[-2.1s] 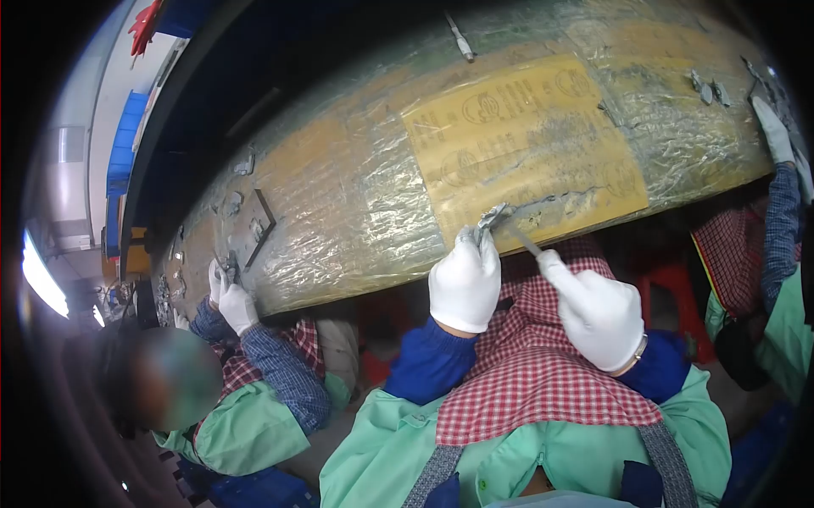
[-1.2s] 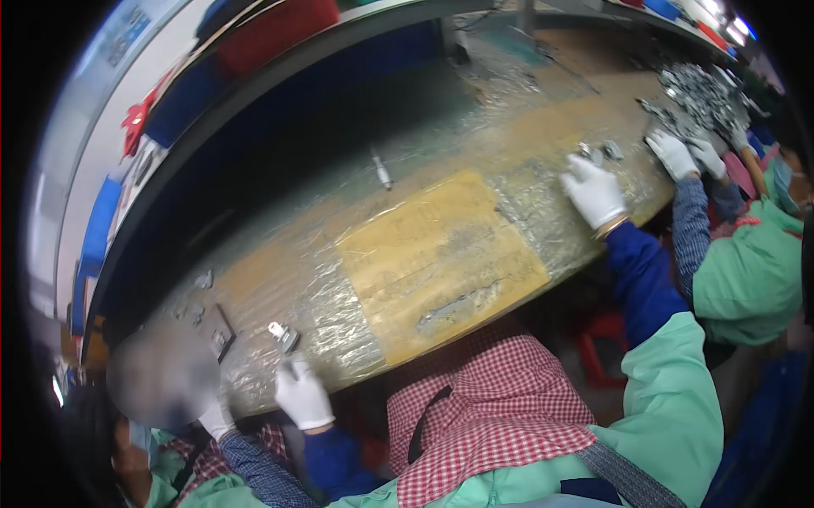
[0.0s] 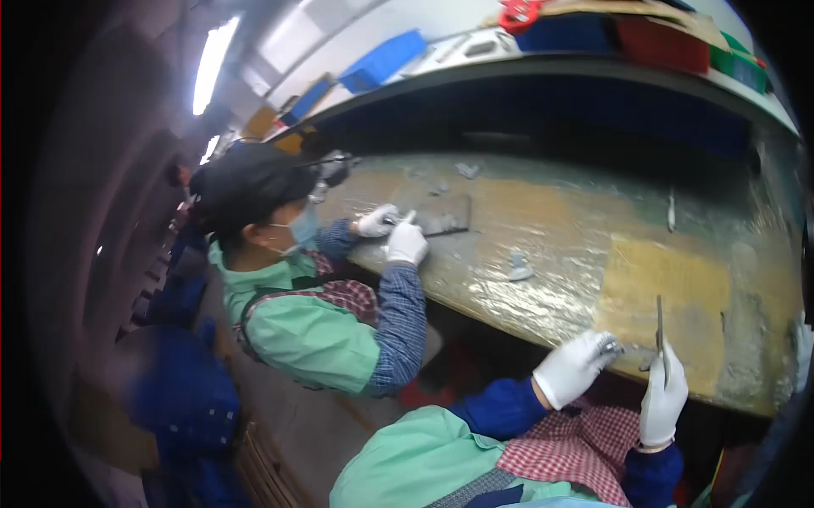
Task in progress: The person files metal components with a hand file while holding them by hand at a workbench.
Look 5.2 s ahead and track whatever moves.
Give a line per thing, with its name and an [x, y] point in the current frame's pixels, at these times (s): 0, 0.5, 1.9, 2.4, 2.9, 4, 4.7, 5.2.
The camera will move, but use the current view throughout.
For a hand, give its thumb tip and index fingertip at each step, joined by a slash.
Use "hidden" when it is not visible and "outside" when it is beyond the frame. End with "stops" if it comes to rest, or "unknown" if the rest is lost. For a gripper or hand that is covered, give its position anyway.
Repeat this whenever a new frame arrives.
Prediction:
flat metal hand file: [660, 333] [628, 360] [643, 315] [618, 339] [623, 344] [616, 329] [603, 345] [599, 347]
small cast metal part: [612, 348] [611, 345] [610, 351] [609, 346] [614, 350] [599, 360] [601, 352] [599, 349]
left hand: [608, 357]/[614, 341] [601, 347]/[608, 332] [602, 362]/[602, 347] [611, 359]/[610, 346] [610, 363]/[611, 349] [604, 369]/[608, 355] [598, 363]/[602, 357] [603, 354]/[605, 346]
right hand: [654, 358]/[658, 337] [623, 404]/[633, 367] [641, 358]/[652, 322] [621, 376]/[621, 345] [623, 386]/[628, 353] [618, 356]/[622, 347] [608, 380]/[609, 356] [607, 382]/[606, 359]

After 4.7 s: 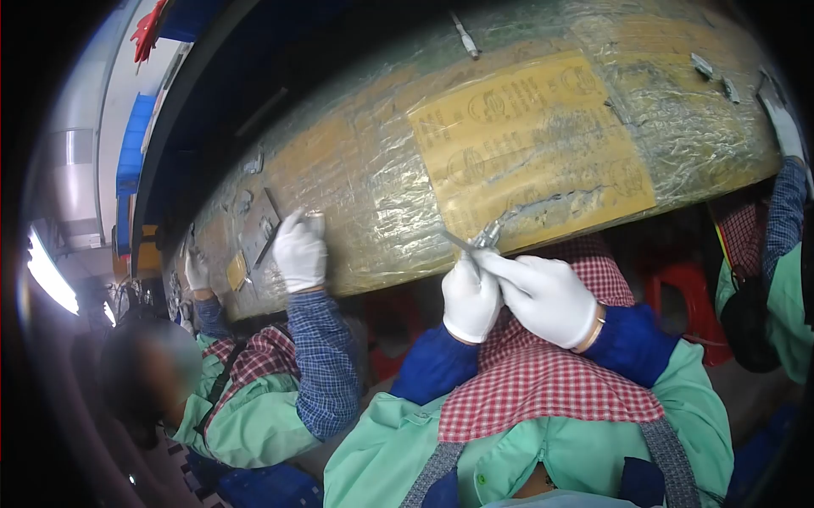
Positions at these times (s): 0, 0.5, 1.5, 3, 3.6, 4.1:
flat metal hand file: [464, 248] [462, 252] [483, 226] [667, 87] [632, 115] [490, 250]
small cast metal part: [485, 239] [480, 238] [496, 220] [366, 227] stops
small cast metal part: [702, 65] [702, 65] [702, 65] [702, 65] [623, 138] [485, 251]
left hand: [486, 257]/[487, 247] [484, 245]/[481, 234] [491, 240]/[485, 244] [381, 250]/[402, 230] [544, 265]/[516, 216] [492, 254]/[491, 232]
right hand: [502, 279]/[481, 254] [501, 282]/[479, 260] [520, 271]/[500, 235] [669, 117]/[671, 97] [653, 120]/[652, 122] [508, 274]/[503, 249]

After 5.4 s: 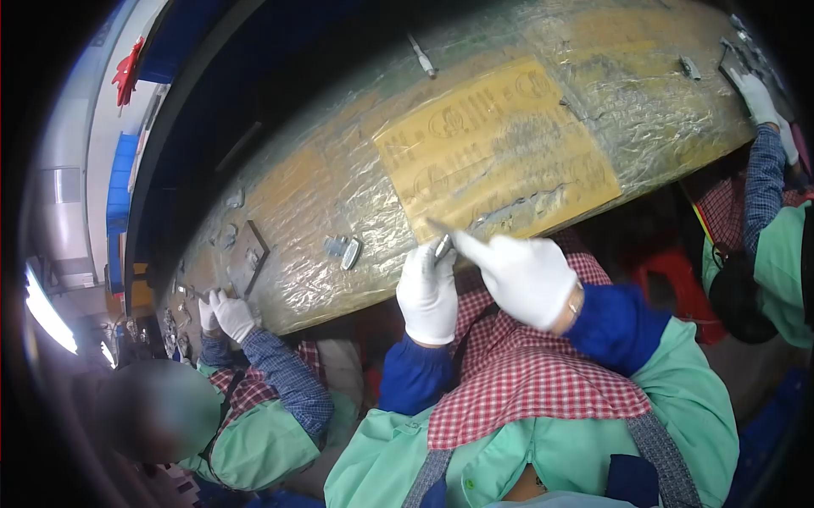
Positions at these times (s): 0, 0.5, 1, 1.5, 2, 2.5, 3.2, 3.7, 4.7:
flat metal hand file: [446, 231] [458, 205] [429, 214] [471, 259] [466, 251] [497, 267] [502, 258] [451, 220] [465, 258]
small cast metal part: [441, 248] [447, 249] [452, 258] [457, 248] [461, 244] [463, 244] [448, 255] [458, 259] [487, 242]
left hand: [446, 258]/[440, 242] [451, 256]/[440, 241] [460, 263]/[446, 245] [460, 262]/[448, 251] [464, 257]/[448, 243] [464, 257]/[452, 243] [457, 254]/[442, 255] [474, 258]/[465, 243] [477, 264]/[471, 237]
right hand: [489, 263]/[460, 231] [494, 237]/[469, 204] [473, 243]/[446, 206] [516, 300]/[486, 264] [506, 291]/[484, 256] [544, 305]/[514, 273] [531, 288]/[519, 244] [466, 243]/[472, 230] [502, 280]/[479, 261]

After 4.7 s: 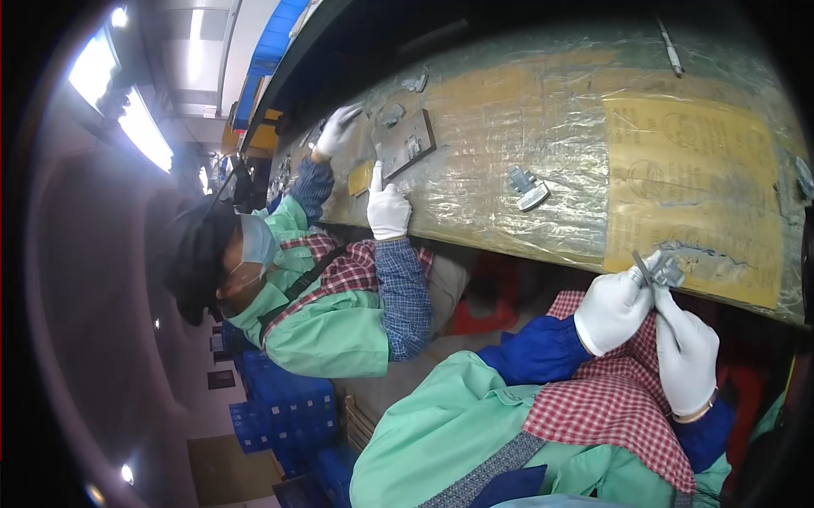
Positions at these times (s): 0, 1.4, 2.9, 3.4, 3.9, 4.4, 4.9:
flat metal hand file: [647, 276] [649, 266] [663, 284] [630, 260] [663, 251] [656, 246] [679, 289]
small cast metal part: [666, 271] [667, 220] [661, 251] [667, 234] [678, 231] [663, 237] [650, 243]
left hand: [646, 284]/[654, 255] [653, 246]/[662, 233] [652, 269]/[660, 263] [648, 259]/[647, 260] [657, 264]/[649, 256] [652, 276]/[655, 261] [646, 265]/[641, 262]
right hand: [663, 317]/[659, 288] [658, 296]/[656, 268] [675, 318]/[669, 288] [647, 294]/[641, 266] [677, 292]/[672, 256] [670, 293]/[660, 260] [687, 349]/[690, 307]

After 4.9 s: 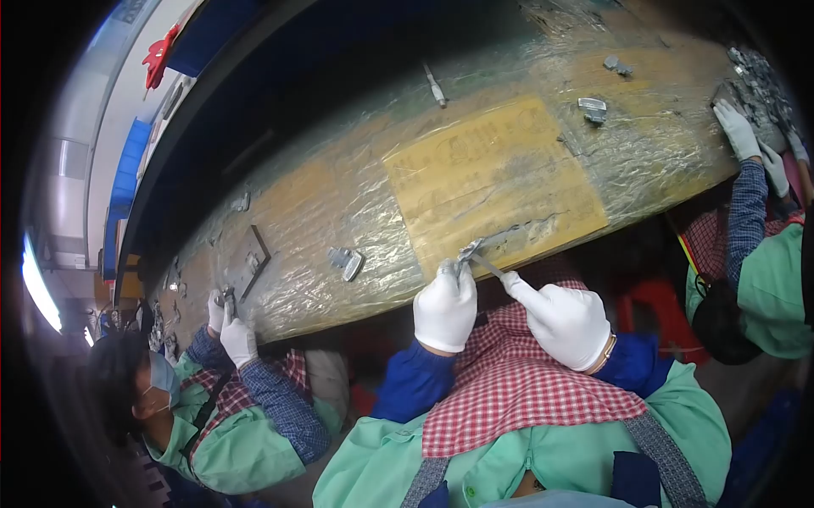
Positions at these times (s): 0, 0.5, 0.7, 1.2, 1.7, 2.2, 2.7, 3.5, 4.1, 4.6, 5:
flat metal hand file: [493, 269] [472, 265] [516, 273] [516, 239] [501, 241] [576, 101] [482, 169] [471, 203] [468, 243] [455, 252] [471, 265]
small cast metal part: [468, 251] [468, 254] [468, 255] [423, 281] [386, 283] [325, 274] stops
small cast metal part: [593, 110] [593, 110] [593, 110] [593, 110] [593, 110] [553, 145] [499, 194] [474, 233] [451, 257] [448, 261] [452, 264]
left hand: [464, 269]/[458, 270] [464, 267]/[459, 271] [463, 269]/[457, 270] [406, 289]/[432, 282] [366, 296]/[377, 290] [356, 286]/[366, 269] [500, 273]/[467, 235] [464, 242]/[455, 226] [449, 266]/[440, 249] [446, 269]/[441, 252] [445, 272]/[445, 256]
right hand: [535, 306]/[510, 276] [511, 300]/[484, 269] [546, 305]/[522, 279] [540, 267]/[525, 241] [527, 269]/[508, 241] [581, 132]/[580, 94] [502, 193]/[505, 183] [491, 226]/[484, 208] [504, 276]/[485, 243] [495, 292]/[472, 259] [506, 306]/[484, 271]

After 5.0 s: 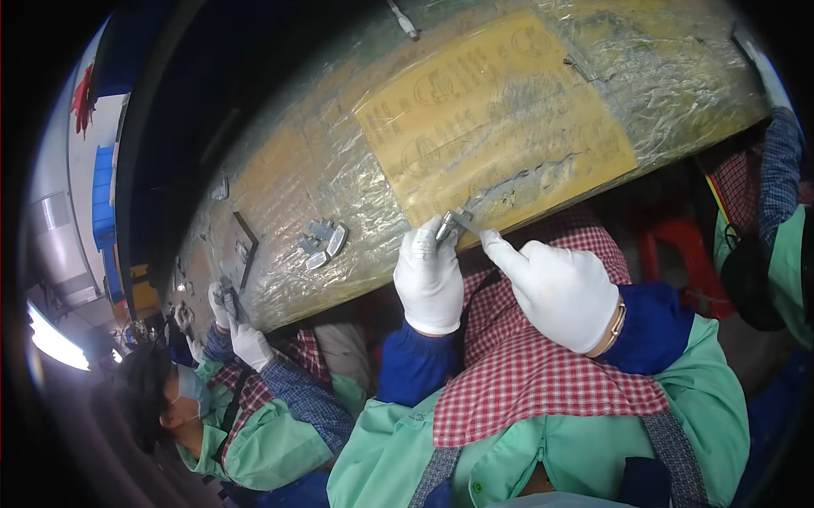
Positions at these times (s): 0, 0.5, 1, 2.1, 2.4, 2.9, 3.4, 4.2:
flat metal hand file: [472, 227] [470, 225] [420, 188] [458, 253] [433, 243] [486, 256] [424, 230] [415, 233]
small cast metal part: [450, 225] [454, 226] [447, 235] [442, 238] [453, 239] [449, 234] [443, 232] [440, 255]
left hand: [444, 235]/[440, 219] [446, 237]/[443, 217] [445, 244]/[432, 227] [447, 253]/[427, 231] [454, 256]/[433, 227] [455, 249]/[436, 231] [454, 245]/[438, 223] [441, 255]/[431, 246]
right hand: [520, 274]/[489, 234] [519, 273]/[485, 232] [469, 225]/[445, 175] [515, 294]/[480, 262] [488, 280]/[455, 252] [545, 291]/[508, 265] [478, 263]/[442, 234] [438, 275]/[442, 241]

